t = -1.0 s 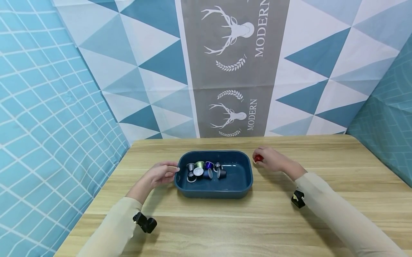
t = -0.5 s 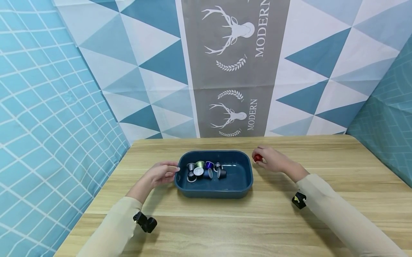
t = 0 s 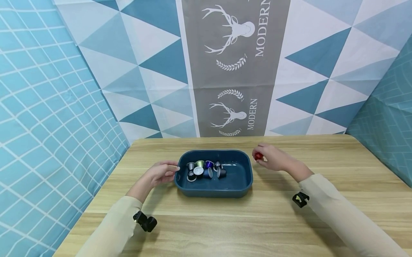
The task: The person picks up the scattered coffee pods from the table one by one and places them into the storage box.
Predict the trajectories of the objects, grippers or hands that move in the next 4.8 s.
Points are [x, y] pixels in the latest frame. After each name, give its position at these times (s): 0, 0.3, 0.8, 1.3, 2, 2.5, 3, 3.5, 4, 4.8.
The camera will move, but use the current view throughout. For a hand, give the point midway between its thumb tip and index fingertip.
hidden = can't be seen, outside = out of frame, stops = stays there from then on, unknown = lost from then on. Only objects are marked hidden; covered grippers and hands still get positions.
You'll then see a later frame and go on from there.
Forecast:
red coffee pod: [258, 156] [257, 155] [254, 153] [246, 154] [234, 154] [223, 157] [210, 171] [197, 186] stops
right hand: [253, 160] [252, 159] [246, 158] [237, 159] [224, 158] [216, 161] [212, 164] [213, 164] [227, 156] [257, 155]

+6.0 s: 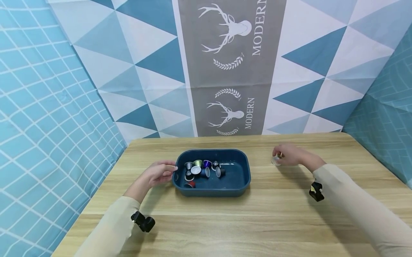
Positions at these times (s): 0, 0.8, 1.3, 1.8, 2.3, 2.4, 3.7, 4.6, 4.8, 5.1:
silver coffee pod: [276, 160] [275, 160] [273, 163] [271, 162] [269, 160] [268, 160] [239, 157] [221, 155] [217, 160] [213, 165]
right hand: [272, 160] [271, 163] [269, 164] [267, 164] [265, 164] [264, 163] [236, 160] [216, 157] [212, 162] [209, 166]

